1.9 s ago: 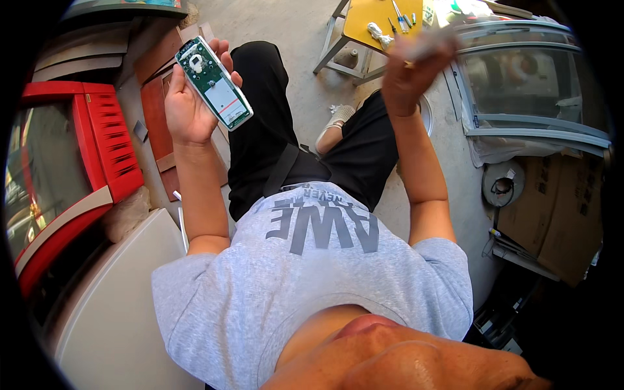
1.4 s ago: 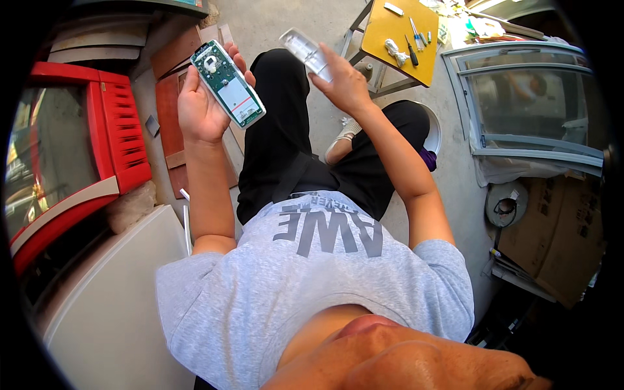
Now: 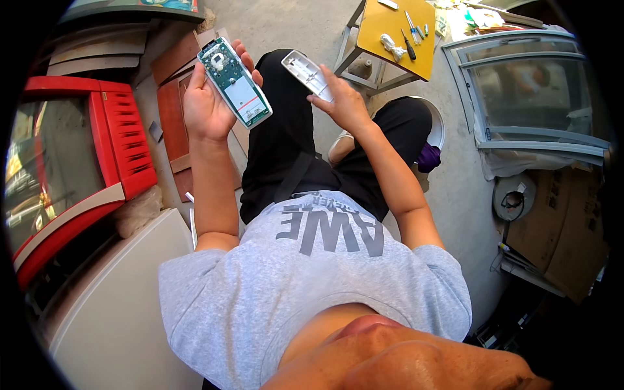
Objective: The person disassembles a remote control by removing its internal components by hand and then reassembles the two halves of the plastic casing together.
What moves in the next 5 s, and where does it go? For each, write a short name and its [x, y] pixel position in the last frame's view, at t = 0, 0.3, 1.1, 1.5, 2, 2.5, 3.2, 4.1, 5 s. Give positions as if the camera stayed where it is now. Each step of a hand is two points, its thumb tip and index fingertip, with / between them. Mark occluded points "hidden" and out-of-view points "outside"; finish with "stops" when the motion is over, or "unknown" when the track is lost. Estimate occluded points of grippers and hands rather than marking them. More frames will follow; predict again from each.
remote front half with green circuit board: [235, 83] [235, 81] [242, 81] [267, 85] [281, 90] [242, 85] [239, 81] [272, 82] [326, 104]
white plastic remote back cover: [309, 77] [303, 76] [358, 68] [363, 95] [357, 104] [367, 39] [369, 34] [332, 77] [423, 79]
left hand: [199, 62]/[231, 43] [201, 58]/[235, 39] [210, 54]/[248, 36] [236, 53]/[281, 42] [254, 54]/[302, 47] [211, 57]/[251, 41] [206, 55]/[244, 38] [242, 49]/[287, 42] [298, 64]/[344, 69]
right hand: [311, 87]/[335, 51] [314, 99]/[336, 63] [391, 67]/[330, 65] [395, 100]/[326, 103] [392, 112]/[325, 112] [351, 66]/[373, 45] [338, 70]/[373, 49] [344, 101]/[354, 60] [405, 87]/[395, 69]

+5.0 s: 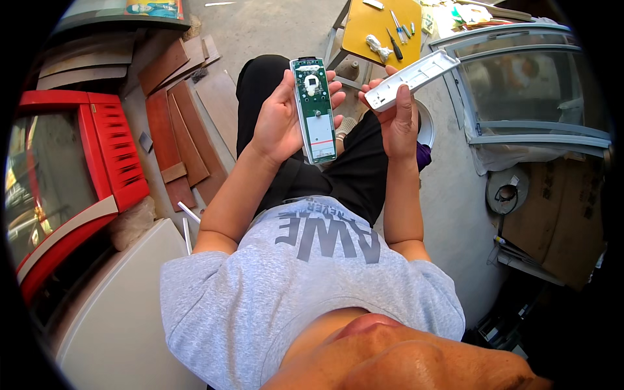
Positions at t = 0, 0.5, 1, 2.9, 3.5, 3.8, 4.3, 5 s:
remote front half with green circuit board: [315, 109] [327, 111] [329, 114] [345, 119] [332, 106] [319, 98] [319, 106] [305, 99]
white plastic remote back cover: [412, 80] [352, 101] [340, 106] [353, 116] [337, 101] [322, 91] [323, 101] [312, 88]
left hand: [285, 70]/[332, 73] [298, 80]/[335, 75] [312, 91]/[337, 74] [352, 139]/[342, 86] [314, 76]/[322, 74] [291, 67]/[308, 74] [289, 73]/[305, 81] [268, 69]/[294, 51]
right hand: [394, 89]/[383, 70] [344, 138]/[366, 100] [339, 147]/[359, 105] [350, 163]/[362, 118] [347, 143]/[355, 104] [349, 134]/[361, 99] [349, 135]/[349, 105] [338, 135]/[350, 106]

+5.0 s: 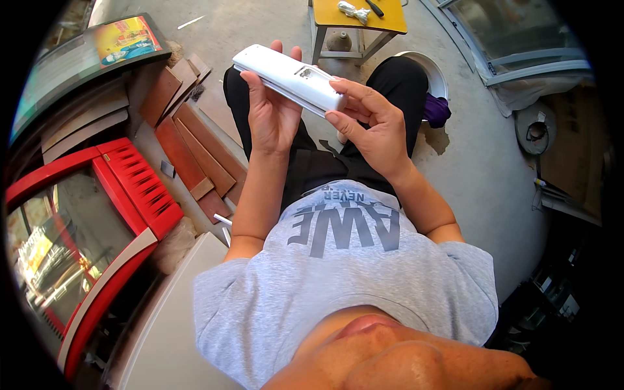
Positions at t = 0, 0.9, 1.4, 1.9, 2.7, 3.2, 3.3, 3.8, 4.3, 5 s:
remote front half with green circuit board: [285, 91] [272, 80] [265, 74] [267, 73] [272, 73] hidden hidden hidden hidden [284, 91]
white plastic remote back cover: [289, 78] [272, 95] [267, 98] [267, 97] [269, 98] [269, 96] [269, 95] [273, 94] [280, 88] [293, 91]
left hand: [239, 75]/[261, 47] [207, 103]/[238, 54] [202, 104]/[230, 56] [202, 105]/[231, 56] [210, 98]/[234, 54] [205, 102]/[234, 57] [205, 102]/[235, 57] [213, 98]/[246, 60] [243, 84]/[254, 54] [278, 82]/[272, 52]
right hand: [329, 117]/[333, 83] [318, 141]/[334, 96] [313, 142]/[329, 98] [312, 142]/[329, 97] [315, 141]/[329, 96] [313, 141]/[326, 95] [313, 140]/[325, 96] [314, 136]/[322, 95] [319, 132]/[325, 96] [321, 129]/[330, 95]

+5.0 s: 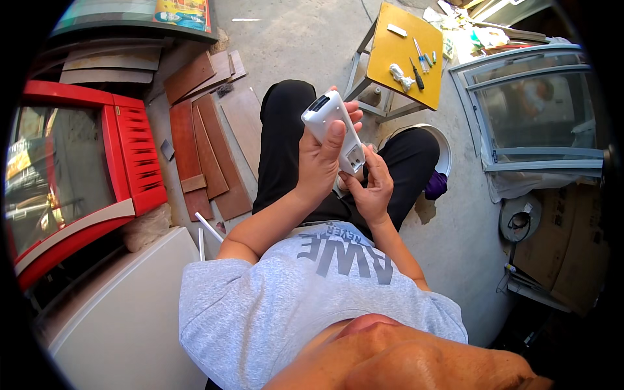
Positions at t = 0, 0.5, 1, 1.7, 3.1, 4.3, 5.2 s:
remote front half with green circuit board: [327, 129] [330, 137] [330, 137] [317, 132] [328, 138] [362, 147] [375, 153]
white plastic remote back cover: [334, 132] [336, 141] [335, 142] [313, 141] [324, 147] [360, 157] [371, 161]
left hand: [336, 122]/[333, 91] [343, 123]/[339, 107] [339, 123]/[341, 110] [261, 108]/[272, 95] [273, 135]/[282, 115] [372, 163]/[370, 119] [367, 159]/[370, 143]
right hand: [341, 173]/[360, 146] [346, 171]/[364, 148] [348, 171]/[366, 148] [347, 179]/[353, 149] [344, 181]/[365, 147] [367, 159]/[369, 147] [378, 165]/[381, 149]

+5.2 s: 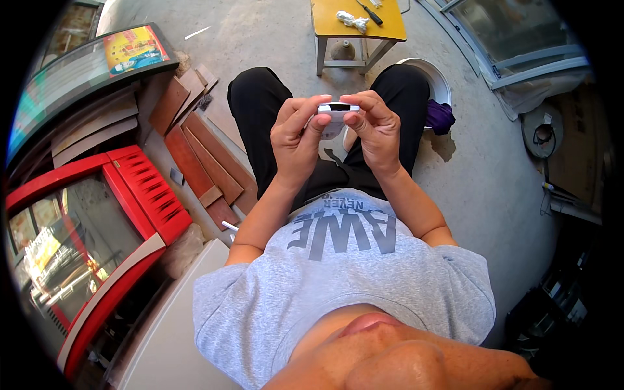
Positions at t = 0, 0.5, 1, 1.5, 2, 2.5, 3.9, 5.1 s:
remote front half with green circuit board: [335, 107] [339, 110] [343, 113] [350, 101] [346, 99] [344, 116] [335, 113] hidden
white plastic remote back cover: [334, 117] [337, 119] [340, 120] [351, 108] [348, 106] [345, 123] [335, 121] [349, 100]
left hand: [329, 117]/[326, 99] [335, 116]/[332, 103] [345, 128]/[336, 103] [334, 125]/[324, 99] [326, 124]/[317, 102] [341, 137]/[331, 112] [334, 130]/[328, 107] [286, 99]/[305, 95]
right hand: [344, 119]/[342, 101] [347, 119]/[346, 104] [351, 124]/[349, 101] [398, 97]/[394, 78] [401, 100]/[394, 79] [360, 131]/[361, 102] [342, 127]/[344, 107] [366, 94]/[371, 69]

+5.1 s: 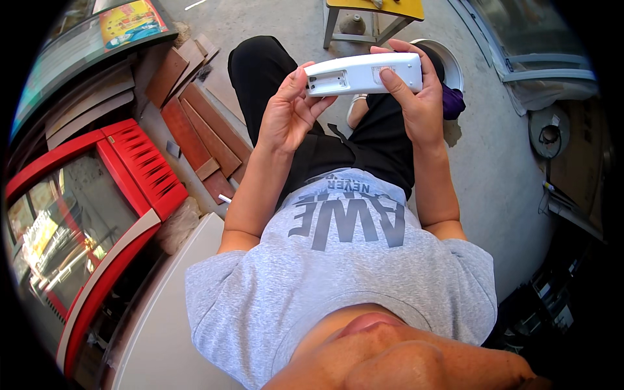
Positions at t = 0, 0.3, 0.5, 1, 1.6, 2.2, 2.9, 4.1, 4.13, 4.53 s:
white plastic remote back cover: [363, 75] [365, 75] [364, 77] [369, 73] [366, 64] [360, 57] [332, 35] [326, 43] stops
left hand: [292, 69]/[313, 66] [298, 70]/[312, 65] [301, 73]/[312, 64] [297, 72]/[320, 64] [296, 73]/[325, 74] [307, 75]/[325, 73] [329, 84]/[320, 63] [330, 85]/[324, 69] stops
right hand: [383, 70]/[389, 44] [392, 69]/[393, 45] [396, 72]/[396, 47] [382, 80]/[393, 42] [376, 65]/[384, 27] [345, 80]/[349, 60] [344, 87]/[343, 61] stops

